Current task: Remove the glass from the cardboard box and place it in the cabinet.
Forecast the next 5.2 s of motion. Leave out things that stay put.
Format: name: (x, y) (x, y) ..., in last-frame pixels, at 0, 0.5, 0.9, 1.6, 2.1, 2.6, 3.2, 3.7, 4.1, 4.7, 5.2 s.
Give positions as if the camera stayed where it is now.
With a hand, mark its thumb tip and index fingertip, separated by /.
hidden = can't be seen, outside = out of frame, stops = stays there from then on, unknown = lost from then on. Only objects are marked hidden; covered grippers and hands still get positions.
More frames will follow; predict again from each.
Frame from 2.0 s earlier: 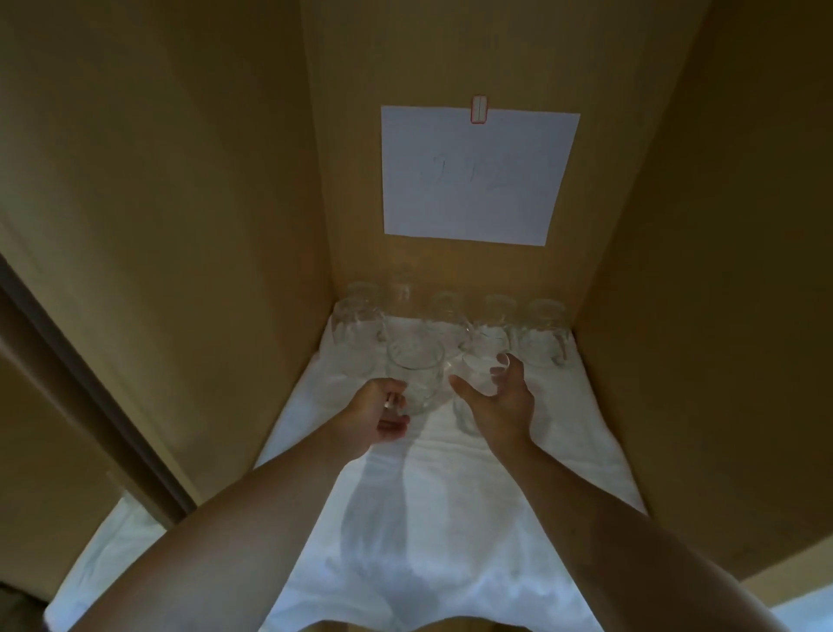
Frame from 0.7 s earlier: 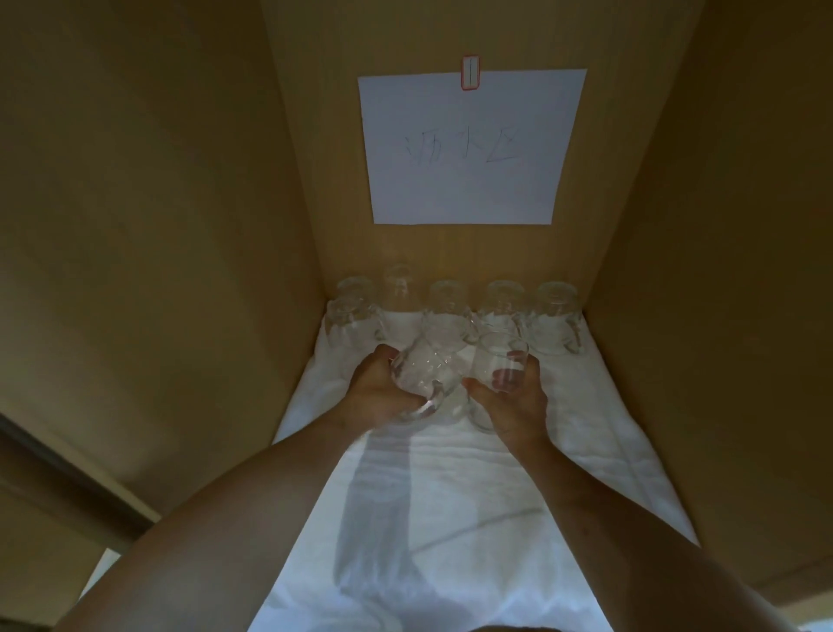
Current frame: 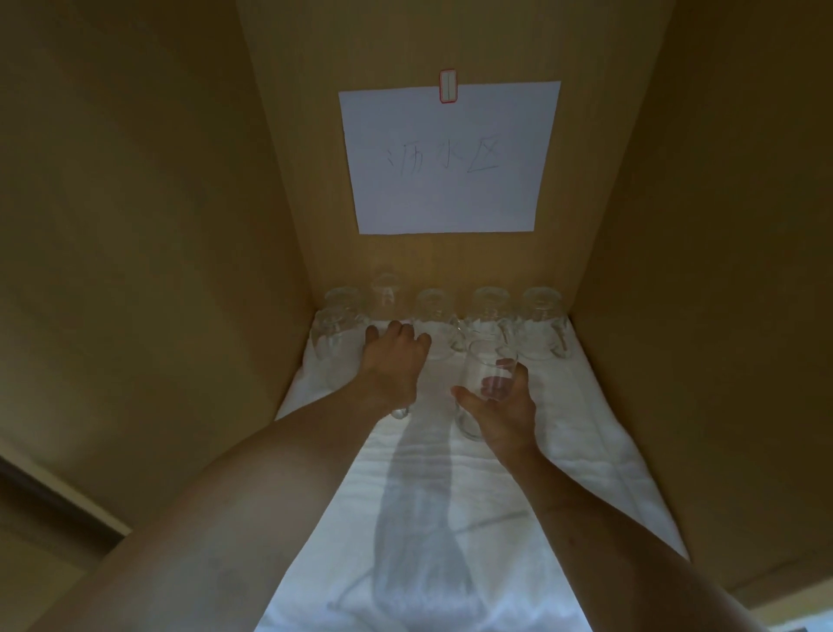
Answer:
dimpled glass mug: (398, 379) (402, 382) (401, 385) (398, 383) (388, 374) (387, 368) (389, 365) stops
tall clear glass: (485, 387) (486, 386) (487, 387) (477, 387) (478, 370) (476, 353) (443, 339) (437, 341) (445, 341) stops
left hand: (398, 391)/(413, 343) (406, 388)/(429, 349) (395, 391)/(427, 357) (386, 400)/(428, 347) (403, 379)/(394, 332) (402, 368)/(391, 324) (408, 359)/(390, 324) (409, 357)/(391, 320) (432, 361)/(411, 320) (407, 458)/(364, 385) (250, 626)/(211, 532)
right hand: (449, 387)/(492, 363) (453, 381)/(494, 359) (454, 381)/(495, 360) (445, 423)/(495, 352) (457, 411)/(492, 355) (476, 383)/(458, 324) (451, 361)/(428, 319) (445, 370)/(427, 303) (470, 384)/(464, 312) (464, 484)/(461, 391) (287, 619)/(294, 495)

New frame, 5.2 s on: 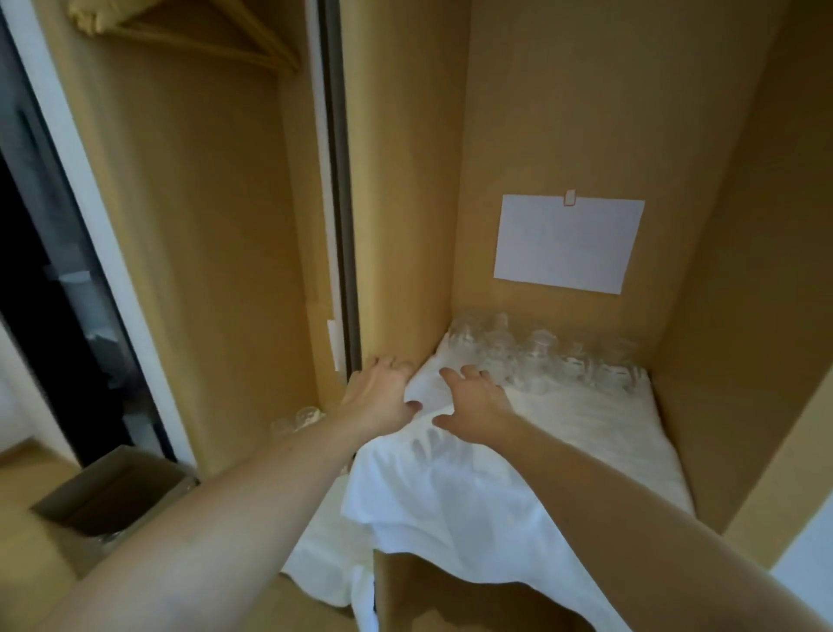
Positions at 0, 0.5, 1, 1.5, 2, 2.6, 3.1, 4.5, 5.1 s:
tall clear glass: hidden hidden hidden hidden (294, 452) (294, 452) (294, 452) (270, 451) (257, 378)
dimpled glass mug: hidden hidden hidden hidden (320, 439) (320, 439) (320, 439) (306, 459) (296, 399)
left hand: (422, 402)/(411, 365) (276, 429)/(273, 390) (198, 454)/(206, 414) (224, 430)/(221, 406) (249, 422)/(242, 405) (281, 435)/(275, 423) (292, 453)/(280, 439) (276, 454)/(266, 437) (264, 379)/(248, 367)
right hand: (433, 416)/(445, 369) (304, 445)/(327, 401) (226, 480)/(257, 435) (244, 450)/(270, 422) (265, 438)/(289, 428) (299, 452)/(323, 451) (300, 453)/(313, 458) (293, 474)/(298, 480) (282, 403)/(293, 416)

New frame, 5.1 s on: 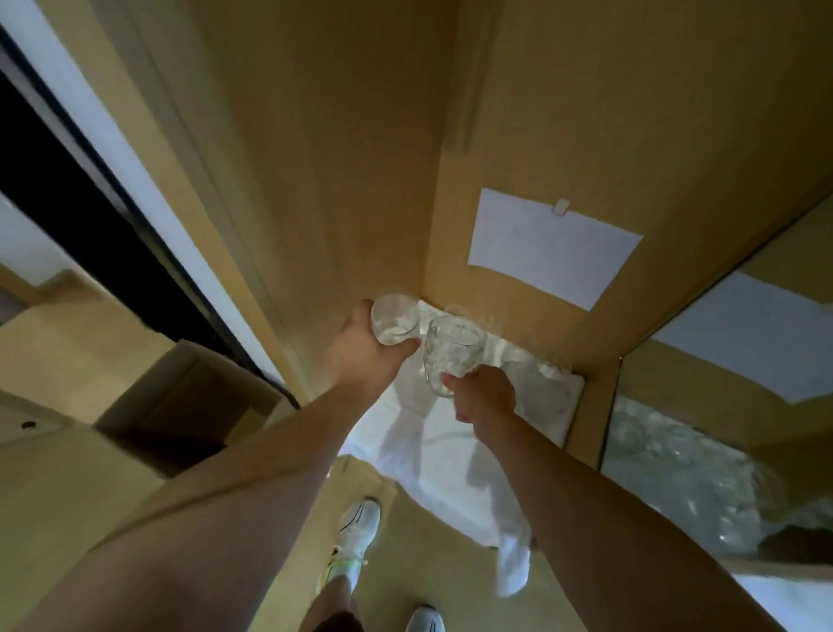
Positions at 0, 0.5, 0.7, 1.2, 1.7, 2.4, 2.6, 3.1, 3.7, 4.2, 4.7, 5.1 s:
tall clear glass: (396, 322) (397, 220) (373, 175) (253, 230) hidden hidden hidden outside outside outside outside outside
dimpled glass mug: (453, 353) (495, 257) (496, 234) (504, 328) outside hidden hidden outside outside outside outside outside
left hand: (419, 337)/(383, 307) (440, 230)/(370, 191) (422, 177)/(335, 107) (236, 244)/(192, 43) unknown
right hand: (440, 368)/(458, 391) (478, 278)/(510, 311) (481, 263)/(513, 299) (478, 366)/(511, 392) outside unknown

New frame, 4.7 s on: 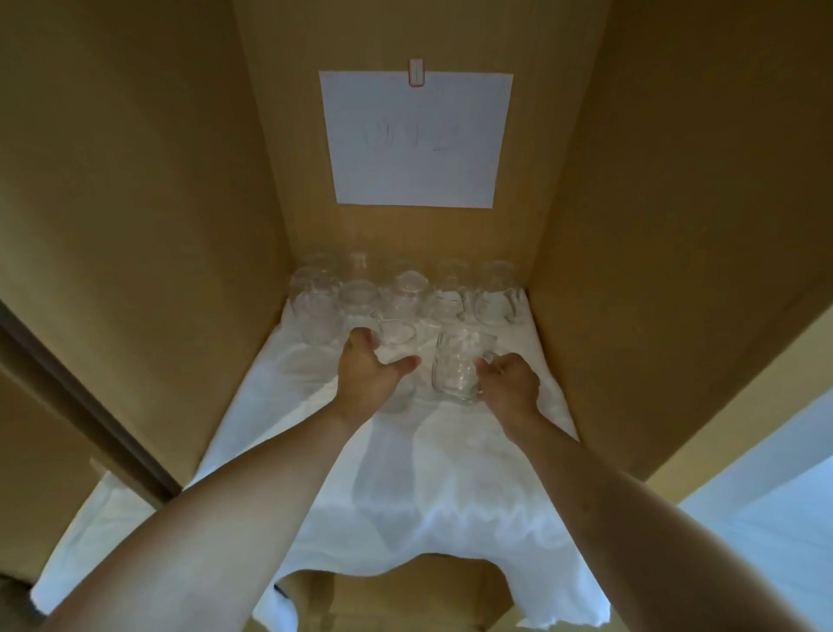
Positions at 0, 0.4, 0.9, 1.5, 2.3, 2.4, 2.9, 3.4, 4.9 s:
tall clear glass: (394, 364) (380, 351) (388, 349) (399, 347) (396, 343) (397, 343) (415, 342) (473, 320) (496, 309)
dimpled glass mug: (463, 364) (450, 361) (487, 348) (481, 344) (449, 327) stops
left hand: (419, 356)/(379, 341) (403, 351)/(362, 331) (413, 343)/(375, 322) (421, 344)/(387, 319) (417, 345)/(387, 318) (418, 346)/(388, 319) (439, 327)/(403, 315) (485, 310)/(452, 292) (421, 352)/(410, 315)
right hand: (476, 356)/(486, 371) (475, 368)/(467, 370) (489, 377)/(480, 379) (455, 335)/(504, 316) (428, 323)/(469, 297) (428, 325)/(474, 298) (475, 335)/(470, 351) (497, 318)/(481, 329) (478, 325)/(491, 278)

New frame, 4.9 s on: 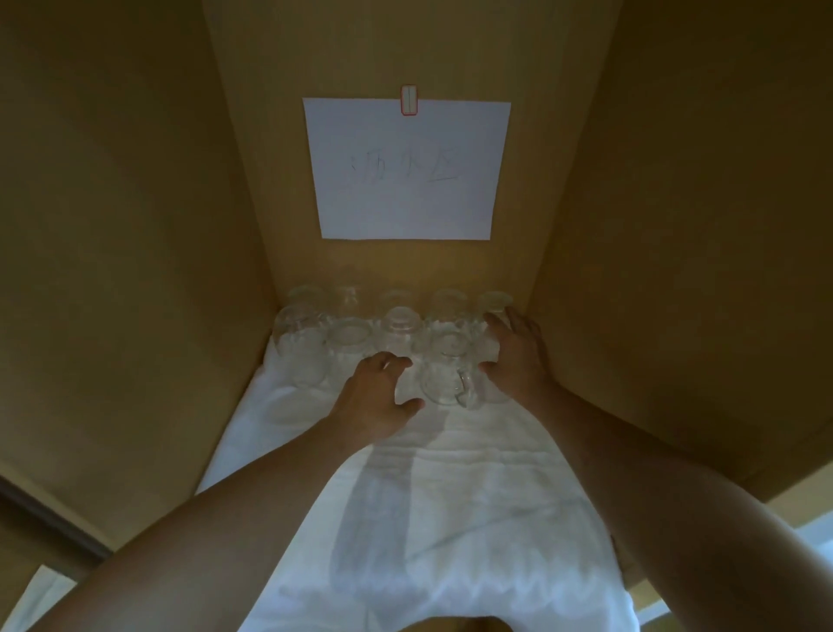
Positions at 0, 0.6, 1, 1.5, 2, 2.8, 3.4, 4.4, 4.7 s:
left hand: (421, 398)/(406, 357) (430, 410)/(416, 363) (440, 447)/(416, 388) (374, 604)/(332, 516) outside outside outside (26, 524)/(16, 495) (59, 515)/(39, 492)
right hand: (479, 364)/(490, 312) (459, 405)/(483, 355) (474, 468)/(499, 401) (430, 601)/(445, 498) outside outside outside (79, 537)/(131, 495) (116, 527)/(165, 495)

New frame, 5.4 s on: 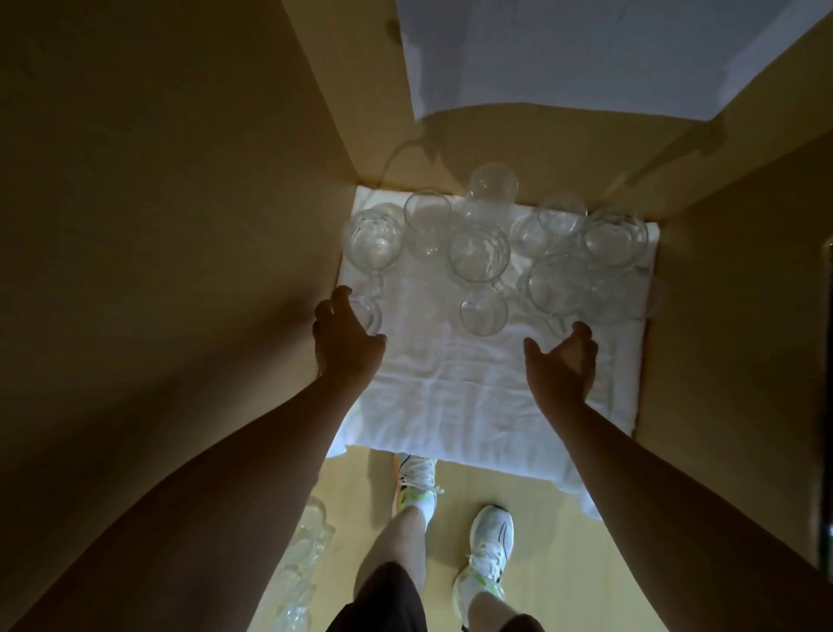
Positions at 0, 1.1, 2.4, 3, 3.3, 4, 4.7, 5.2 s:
tall clear glass: (359, 315) (428, 385) hidden hidden hidden hidden hidden hidden
dimpled glass mug: (557, 287) (557, 373) hidden hidden hidden hidden hidden hidden
left hand: (384, 337)/(348, 292) (460, 418)/(423, 358) unknown
right hand: (528, 339)/(576, 328) (540, 410)/(553, 421) unknown

